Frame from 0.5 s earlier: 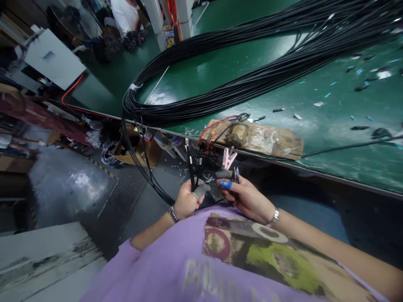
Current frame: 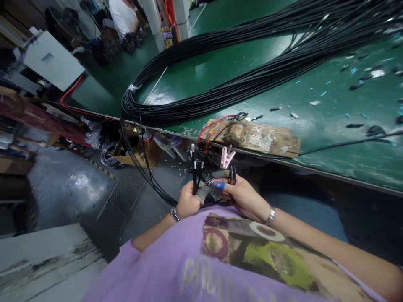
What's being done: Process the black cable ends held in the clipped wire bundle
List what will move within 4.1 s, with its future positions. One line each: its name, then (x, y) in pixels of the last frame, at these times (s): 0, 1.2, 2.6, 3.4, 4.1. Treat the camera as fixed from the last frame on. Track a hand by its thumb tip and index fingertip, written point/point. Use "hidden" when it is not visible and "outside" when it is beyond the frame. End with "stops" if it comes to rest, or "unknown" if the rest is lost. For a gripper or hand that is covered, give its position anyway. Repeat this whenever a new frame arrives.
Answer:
left hand: (216, 187)/(204, 189) (211, 186)/(207, 191) (209, 185)/(205, 189) (208, 182)/(203, 189) (210, 181)/(205, 188)

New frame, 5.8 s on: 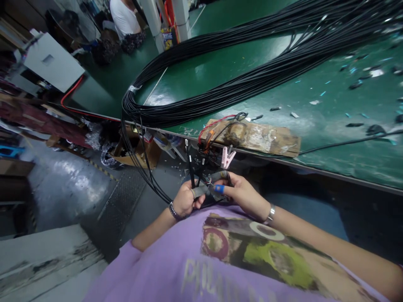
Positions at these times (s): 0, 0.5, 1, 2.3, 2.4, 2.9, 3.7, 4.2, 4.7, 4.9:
bunch of black cable ends: (194, 180) (198, 183) (198, 184) (200, 185) (200, 185) (191, 180) (190, 179) (189, 178) (201, 181) (202, 179)
left hand: (208, 187)/(203, 191) (215, 194)/(206, 196) (215, 195)/(210, 194) (218, 197)/(207, 198) (218, 197)/(206, 198) (206, 187)/(201, 191) (202, 187)/(201, 192) (200, 184)/(198, 188) (210, 194)/(208, 201) (217, 200)/(207, 199)
right hand: (214, 186)/(215, 182) (210, 186)/(209, 180) (208, 183)/(210, 185) (209, 191)/(210, 183) (211, 188)/(211, 182) (206, 189)/(208, 187) (202, 189)/(212, 190) (203, 186)/(205, 181) (215, 197)/(218, 195) (217, 199)/(221, 200)

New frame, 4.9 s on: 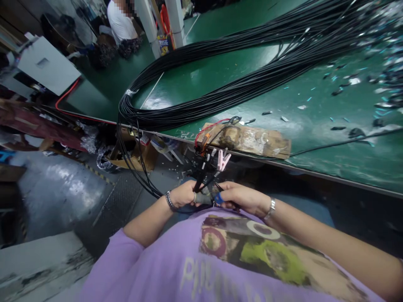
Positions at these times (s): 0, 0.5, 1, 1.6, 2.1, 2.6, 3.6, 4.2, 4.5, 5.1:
bunch of black cable ends: (199, 182) (187, 168) (195, 163) (197, 164) (197, 179) (199, 191) (196, 183) (197, 184) (195, 182) (203, 188)
left hand: (215, 202)/(204, 201) (207, 179)/(203, 180) (216, 173)/(209, 176) (218, 172)/(208, 177) (217, 191)/(207, 192) (209, 202)/(208, 206) (210, 187)/(207, 195) (215, 189)/(212, 193) (210, 185)/(209, 194) (212, 194)/(205, 196)
right hand: (214, 201)/(219, 202) (225, 151)/(219, 168) (225, 147)/(215, 160) (232, 149)/(221, 164) (231, 164)/(224, 180) (205, 189)/(210, 188) (216, 188)/(222, 191) (210, 185)/(216, 190) (209, 185)/(216, 187) (211, 176)/(221, 187)

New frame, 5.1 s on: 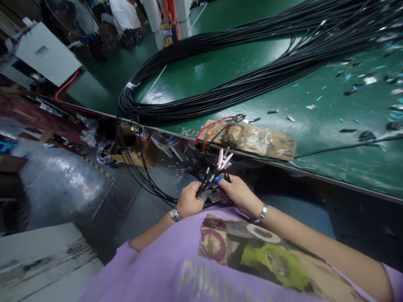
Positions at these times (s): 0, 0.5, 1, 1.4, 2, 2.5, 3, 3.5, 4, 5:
bunch of black cable ends: (201, 186) (183, 176) (194, 182) (185, 179) (198, 190) (199, 192) (190, 182) (186, 178) (183, 176) (182, 177)
left hand: (210, 193)/(204, 194) (199, 180)/(190, 188) (210, 189)/(200, 187) (200, 183)/(193, 191) (196, 195)/(196, 198) (193, 199)/(193, 200) (207, 188)/(198, 197) (201, 180)/(194, 187) stops
right hand: (210, 175)/(220, 186) (204, 183)/(206, 182) (203, 177)/(210, 183) (209, 185)/(214, 191) (216, 183)/(219, 189) (215, 185)/(218, 190) (212, 190)/(219, 191) (216, 191)/(224, 194) (206, 188)/(207, 188) (206, 189)/(209, 189)

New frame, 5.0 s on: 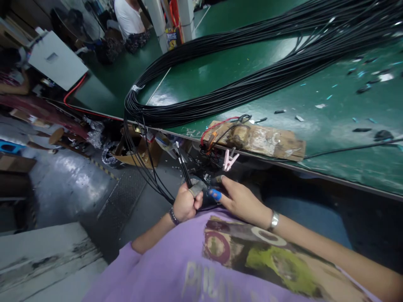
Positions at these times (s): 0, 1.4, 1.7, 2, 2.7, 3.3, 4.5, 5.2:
bunch of black cable ends: (187, 178) (190, 179) (190, 178) (192, 179) (187, 178) (202, 188) (195, 186) (203, 191)
left hand: (205, 182)/(198, 188) (209, 184)/(202, 190) (209, 185)/(200, 190) (210, 186)/(200, 193) (203, 183)/(190, 198) (210, 193)/(203, 194) (217, 195)/(207, 196) (218, 201)/(214, 199)
right hand: (212, 190)/(214, 190) (218, 186)/(214, 191) (217, 180)/(219, 188) (206, 186)/(210, 184) (203, 182)/(202, 180) (204, 177)/(214, 186) (212, 191)/(214, 192) (210, 194)/(217, 196)

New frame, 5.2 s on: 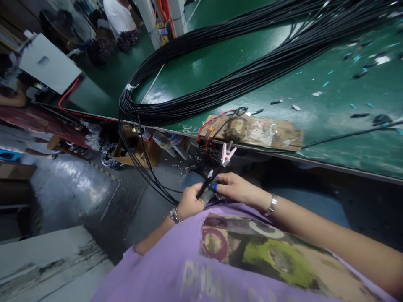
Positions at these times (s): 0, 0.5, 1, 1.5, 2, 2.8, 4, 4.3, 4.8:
bunch of black cable ends: (203, 188) (199, 184) (199, 185) (203, 189) (191, 178) (198, 187) (193, 176) (194, 177) (187, 164)
left hand: (218, 197)/(214, 195) (219, 198)/(213, 201) (218, 197)/(210, 196) (222, 204)/(214, 202) (207, 187)/(198, 190) (219, 205)/(205, 201) (206, 190)/(200, 192) (208, 192)/(202, 194) (206, 178)/(203, 178)
right hand: (210, 190)/(217, 192) (209, 183)/(218, 194) (214, 195)/(214, 197) (213, 198)/(222, 200) (212, 188)/(207, 180) (214, 186)/(218, 187) (216, 191)/(209, 191) (212, 192)/(215, 192) (235, 149)/(223, 170)

